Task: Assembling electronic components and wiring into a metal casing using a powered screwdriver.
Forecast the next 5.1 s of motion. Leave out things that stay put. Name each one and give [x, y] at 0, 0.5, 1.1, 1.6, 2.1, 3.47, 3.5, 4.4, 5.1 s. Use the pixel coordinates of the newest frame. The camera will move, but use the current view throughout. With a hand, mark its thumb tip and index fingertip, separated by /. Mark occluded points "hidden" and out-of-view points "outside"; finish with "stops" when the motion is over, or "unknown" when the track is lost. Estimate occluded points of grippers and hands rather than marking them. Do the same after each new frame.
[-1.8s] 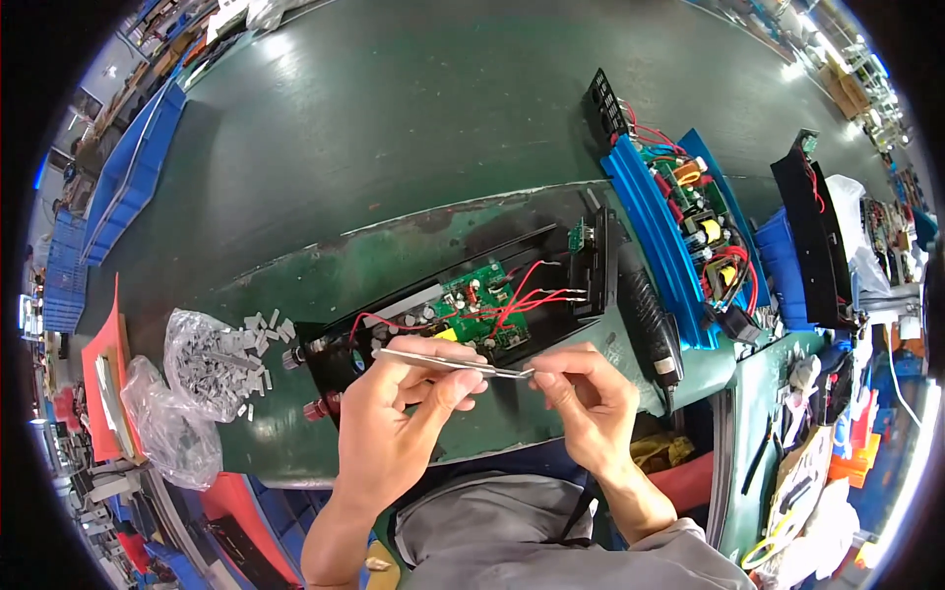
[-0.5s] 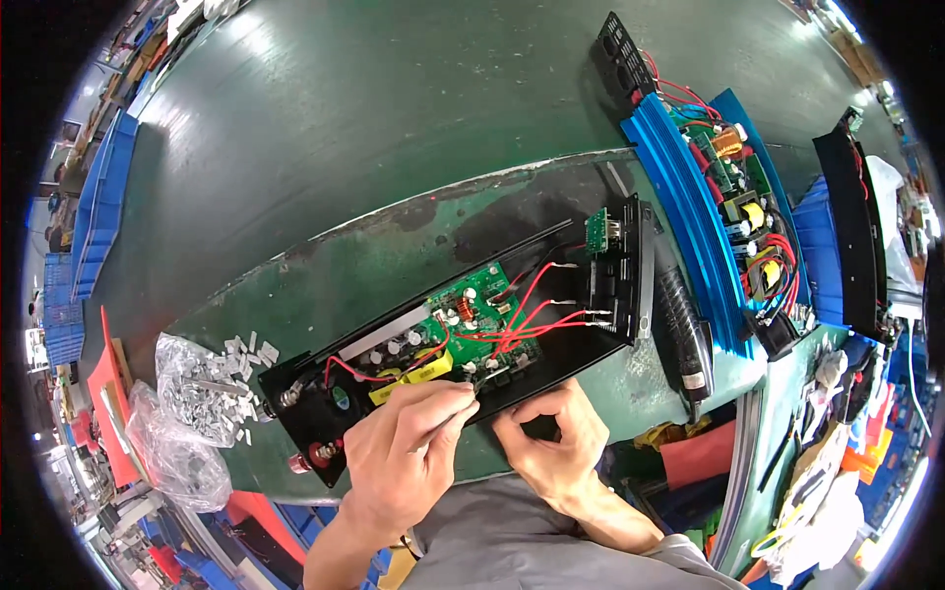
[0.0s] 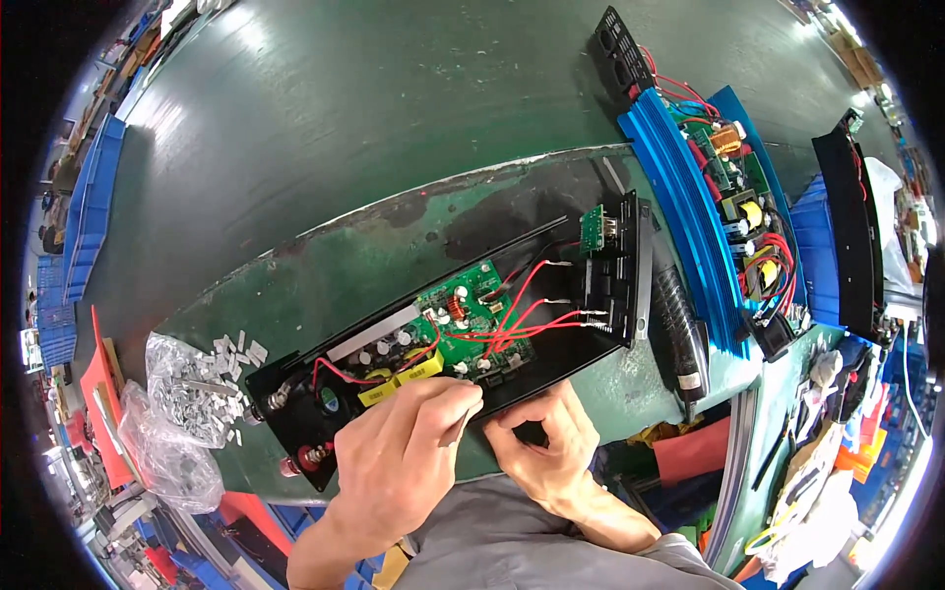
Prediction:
black metal casing with circuit board: [453, 335] [453, 335] [453, 335] [453, 335] [453, 335] [450, 338] [451, 338] [451, 334] [460, 312]
black powered screwdriver: [676, 322] [676, 322] [656, 368] [540, 479] [548, 479] [541, 483] [542, 483] [546, 482] [663, 413]
metal tweezers: [455, 428] [437, 421] [445, 432] [438, 427] [436, 430] [497, 431] [498, 430] [502, 434] [399, 289]
left hand: [465, 405]/[463, 393] [459, 400]/[458, 387] [456, 409]/[457, 398] [461, 405]/[459, 389] [462, 406]/[458, 390] [457, 429]/[468, 387] [459, 427]/[468, 387] [469, 421]/[457, 409] [412, 311]/[365, 308]
right hand: [491, 413]/[505, 419] [515, 420]/[530, 422] [641, 438]/[681, 390] [541, 534]/[553, 488] [592, 493]/[544, 511] [568, 518]/[538, 520] [575, 514]/[538, 519] [584, 479]/[517, 510] [675, 407]/[696, 373]

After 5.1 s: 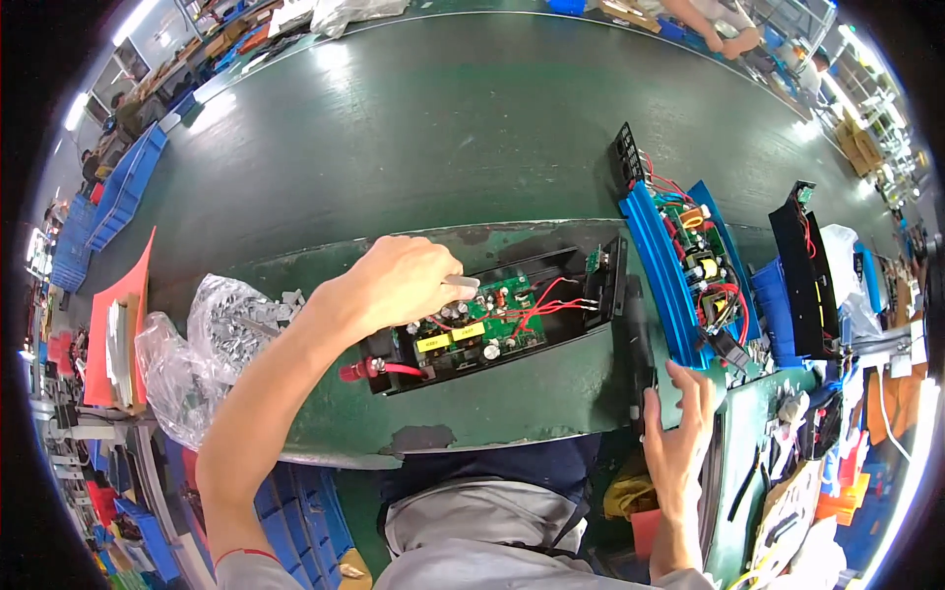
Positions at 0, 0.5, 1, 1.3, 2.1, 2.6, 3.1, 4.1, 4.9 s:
black metal casing with circuit board: [492, 317] [490, 339] [517, 335] [520, 347] [487, 339] stops
metal tweezers: [461, 280] [464, 306] [434, 332] hidden hidden [296, 361] [302, 345] hidden [427, 388]
left hand: [468, 294]/[430, 291] [460, 313]/[429, 319] [444, 339]/[439, 316] [464, 393]/[435, 374] [312, 363]/[301, 357] [294, 366]/[289, 356] [304, 353]/[298, 341] [333, 390]/[341, 379] [423, 352]/[454, 371]
right hand: [647, 399]/[662, 371] [561, 414]/[560, 390] [592, 471]/[635, 425] [586, 425]/[660, 361] [592, 410]/[597, 391] [581, 397]/[585, 382] [547, 407]/[549, 393] [482, 452]/[478, 419] [542, 411]/[543, 381]

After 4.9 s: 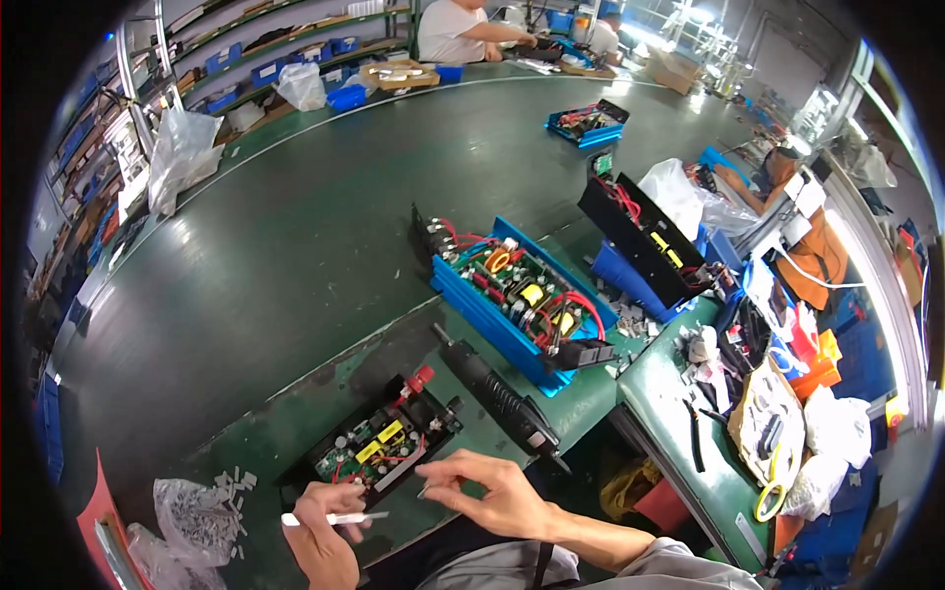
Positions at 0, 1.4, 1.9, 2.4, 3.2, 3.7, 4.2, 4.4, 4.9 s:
black powered screwdriver: [502, 400] [502, 400] [502, 400] [545, 484] [481, 535] [498, 537] [524, 550] [522, 554] [532, 564]
metal tweezers: [331, 518] [327, 524] [375, 530] [381, 521] [349, 482] [375, 499] [382, 516] [382, 515] [376, 521]
left hand: [310, 494]/[347, 496] [354, 510]/[342, 499] [389, 503]/[375, 486] [395, 495]/[388, 482] [370, 475]/[365, 471] [389, 487]/[382, 479] [401, 501]/[387, 480] [404, 500]/[389, 480] [397, 509]/[383, 487]
right hand: [432, 495]/[418, 473] [499, 464]/[493, 449] [535, 442]/[550, 393] [541, 547]/[550, 531] [521, 547]/[504, 543] [537, 530]/[511, 564] [557, 536]/[529, 584] [557, 535]/[530, 579] [563, 538]/[535, 587]

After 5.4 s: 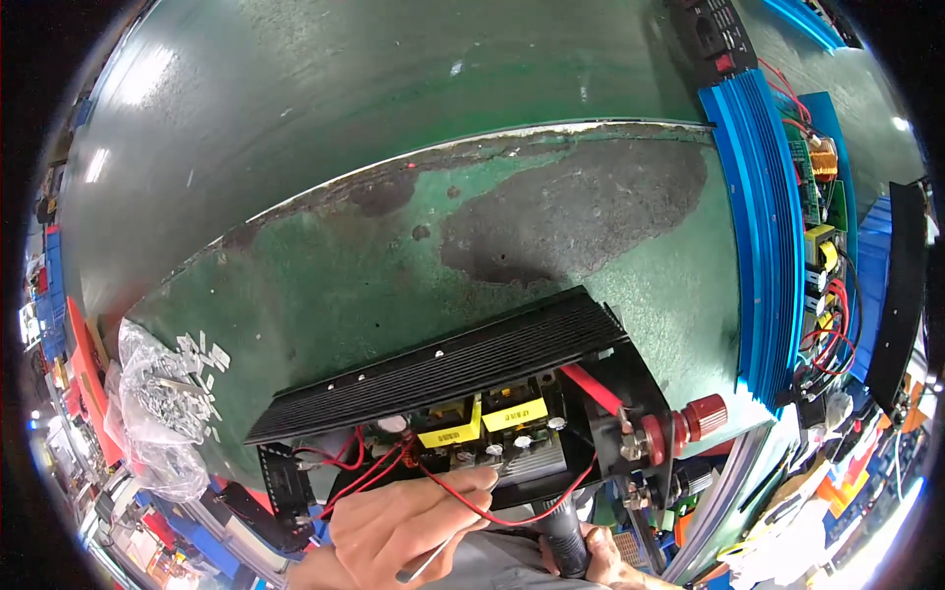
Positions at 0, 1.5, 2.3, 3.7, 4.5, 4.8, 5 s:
black metal casing with circuit board: [450, 416] [433, 427] stops
black powered screwdriver: [563, 534] [693, 445] [714, 426] stops
blue metal casing with circuit board: [805, 19] [805, 19] outside [910, 280] hidden hidden hidden
left hand: [466, 502]/[470, 497] outside/[245, 548] [266, 430]/[268, 428] [258, 433]/[248, 417] [266, 431]/[255, 421] [271, 434]/[263, 424] [228, 444]/[230, 444]
right hand: [593, 532]/[540, 531] [665, 500]/[714, 450] outside [896, 286]/[911, 277] unknown

